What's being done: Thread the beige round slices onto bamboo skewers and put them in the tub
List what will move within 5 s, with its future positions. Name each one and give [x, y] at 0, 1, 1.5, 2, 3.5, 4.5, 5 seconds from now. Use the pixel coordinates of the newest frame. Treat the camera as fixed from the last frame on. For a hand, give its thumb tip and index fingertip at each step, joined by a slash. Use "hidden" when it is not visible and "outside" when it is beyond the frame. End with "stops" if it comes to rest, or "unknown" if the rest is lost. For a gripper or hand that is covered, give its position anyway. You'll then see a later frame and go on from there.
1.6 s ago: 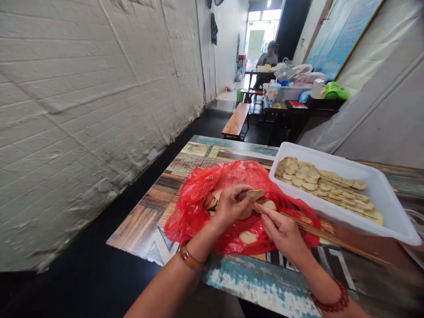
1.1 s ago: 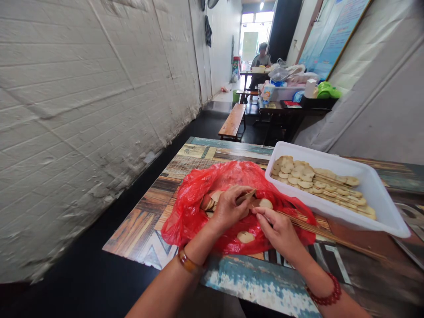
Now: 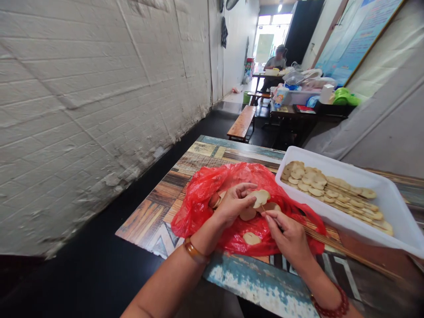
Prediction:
left hand: [260, 199]/[257, 188] [263, 203]/[263, 193] [261, 199]/[261, 196] [261, 199]/[260, 202] [258, 197]/[258, 202] [259, 198]/[257, 206] [261, 200]/[259, 206]
right hand: [268, 218]/[262, 217] [268, 218]/[263, 219] [269, 216]/[262, 217] [268, 216]/[261, 214] [268, 219]/[259, 205] [268, 218]/[260, 209] [268, 217]/[262, 212]

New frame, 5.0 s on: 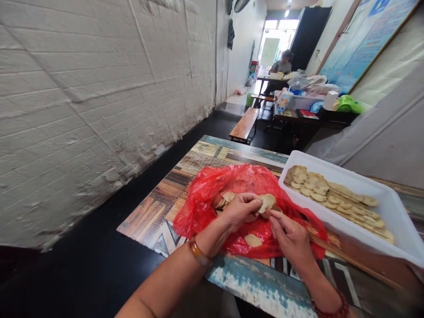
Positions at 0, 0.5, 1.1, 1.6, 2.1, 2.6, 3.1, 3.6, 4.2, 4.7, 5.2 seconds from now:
bamboo skewer: [282, 226] [281, 225] [280, 225] [281, 226] [270, 220] [270, 221] [272, 221] [273, 218] [287, 219] [300, 211] [297, 214]
beige round slice: [266, 202] [267, 202] [269, 203] [270, 206] [260, 196] [261, 197] [266, 200] [266, 199] [280, 202] [295, 197] [290, 198]
left hand: [266, 202]/[263, 209] [266, 201]/[265, 205] [268, 202]/[264, 207] [269, 205]/[265, 210] [263, 197]/[263, 201] [263, 195]/[267, 198] [268, 200]/[271, 204] [268, 200]/[271, 203] [273, 205]/[274, 203] [273, 217]/[275, 213] [271, 209]/[266, 209]
right hand: [272, 220]/[265, 214] [271, 217]/[265, 217] [272, 217]/[266, 219] [271, 216]/[269, 223] [267, 217]/[263, 219] [268, 218]/[263, 223] [269, 217]/[266, 224] [269, 215]/[266, 221] [285, 213]/[279, 217] [301, 211]/[291, 214] [296, 213]/[288, 217]

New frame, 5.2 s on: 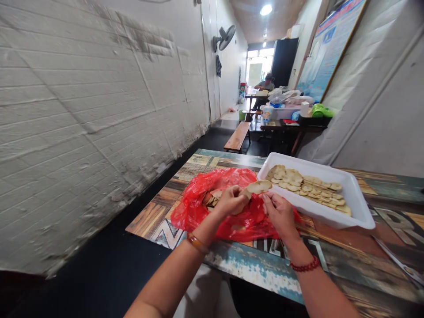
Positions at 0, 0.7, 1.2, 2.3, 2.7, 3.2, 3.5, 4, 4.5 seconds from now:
bamboo skewer: [266, 198] [249, 207] [248, 208] stops
beige round slice: [260, 186] [243, 200] stops
beige round slice: [244, 193] [230, 180] [227, 180] [235, 183] [231, 182] stops
left hand: [248, 198]/[245, 199] [230, 181]/[231, 181] [228, 182]/[229, 180] [232, 187]/[234, 184] [231, 184]/[231, 182] [232, 187]/[233, 184] [231, 184]/[229, 183] [229, 182]/[227, 184] [227, 180]/[226, 183]
right hand: [264, 196]/[261, 202] [248, 207]/[246, 214] [246, 209]/[244, 215] [247, 206]/[245, 212] [247, 207]/[245, 212] [247, 206]/[244, 211] [246, 207]/[244, 212] stops

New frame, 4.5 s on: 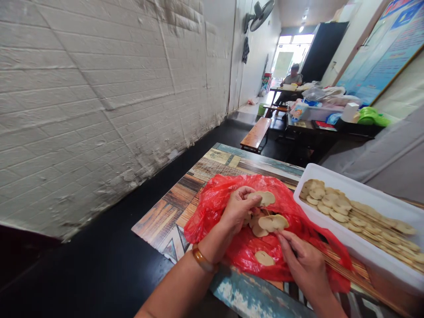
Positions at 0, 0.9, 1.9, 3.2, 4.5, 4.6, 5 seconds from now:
beige round slice: [274, 223] [274, 224] [274, 224] [273, 222] [273, 217] [274, 217] [277, 214]
beige round slice: [263, 199] [264, 199] [267, 201] [266, 200] [269, 203] [269, 203] [272, 200]
left hand: [263, 197]/[258, 197] [262, 196]/[259, 199] [266, 199]/[263, 200] [266, 197]/[265, 197] [270, 202]/[273, 205] [271, 202]/[273, 205] [273, 204]/[272, 206]
right hand: [281, 240]/[275, 234] [283, 242]/[277, 235] [282, 240]/[275, 236] [281, 236]/[277, 245] [279, 236]/[273, 240] [279, 236]/[274, 240] [286, 232]/[279, 235]

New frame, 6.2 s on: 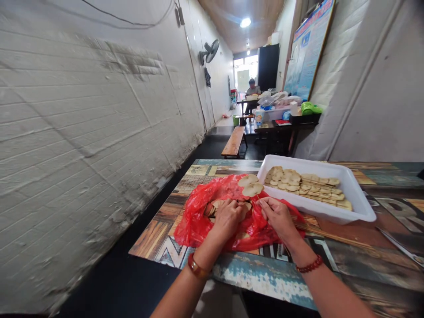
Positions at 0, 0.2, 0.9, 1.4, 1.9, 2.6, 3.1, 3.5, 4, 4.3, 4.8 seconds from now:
bamboo skewer: [259, 201] [260, 202] [261, 202] [257, 201] [248, 207] [249, 208] [249, 206] [250, 207] [251, 207] [247, 210] [248, 210]
beige round slice: [253, 190] [254, 190] [255, 190] [251, 191] [245, 198] [245, 196] [243, 192] [247, 195] [247, 199] [243, 203] [244, 203]
beige round slice: [248, 181] [250, 181] [250, 182] [246, 182] [238, 188] [238, 188] [236, 184] [238, 183] [238, 184] [235, 188] [236, 188]
beige round slice: hidden hidden [237, 202] [233, 193] hidden hidden hidden hidden [237, 191] hidden hidden
left hand: [243, 213]/[243, 214] [245, 216]/[246, 213] [235, 200]/[231, 199] [233, 182]/[239, 183] [238, 188]/[242, 189] [242, 191]/[247, 197] [242, 189]/[244, 193] [246, 192]/[248, 197] [235, 187]/[241, 191] [230, 185]/[237, 188] [234, 187]/[239, 192]
right hand: [260, 201]/[257, 207] [261, 201]/[259, 208] [261, 201]/[259, 209] [258, 202]/[254, 207] [249, 209]/[248, 217] [249, 208]/[249, 216] [250, 207]/[247, 214] [251, 206]/[249, 213] [250, 209]/[250, 218] [248, 212]/[251, 224] [248, 211]/[250, 222]

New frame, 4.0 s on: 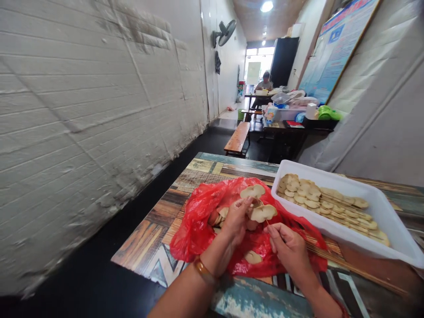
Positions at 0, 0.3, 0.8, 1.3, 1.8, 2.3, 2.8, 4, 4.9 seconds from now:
bamboo skewer: [268, 224] [264, 228] [265, 228] [270, 225] [273, 228] [265, 233] stops
beige round slice: [264, 213] [259, 217] [260, 217] [266, 214] [265, 217] [258, 223] stops
beige round slice: [253, 193] [250, 197] [252, 199] [260, 200] [256, 204] [250, 210] stops
beige round slice: [254, 203] hidden hidden hidden [235, 191] [236, 190] [236, 189] [241, 192] [240, 193]
left hand: [253, 198]/[258, 202] [248, 195]/[253, 198] [253, 198]/[255, 203] [255, 199]/[258, 205] [237, 191]/[232, 185] [235, 189]/[233, 188] [238, 191]/[234, 188] [243, 193]/[241, 191] [241, 193]/[240, 194]
right hand: [269, 228]/[266, 237] [265, 231]/[267, 245] [266, 230]/[266, 243] [271, 227]/[271, 239] [274, 231]/[272, 239] [268, 236]/[270, 252] [268, 235]/[265, 242] [268, 234]/[266, 244] [268, 235]/[263, 239]

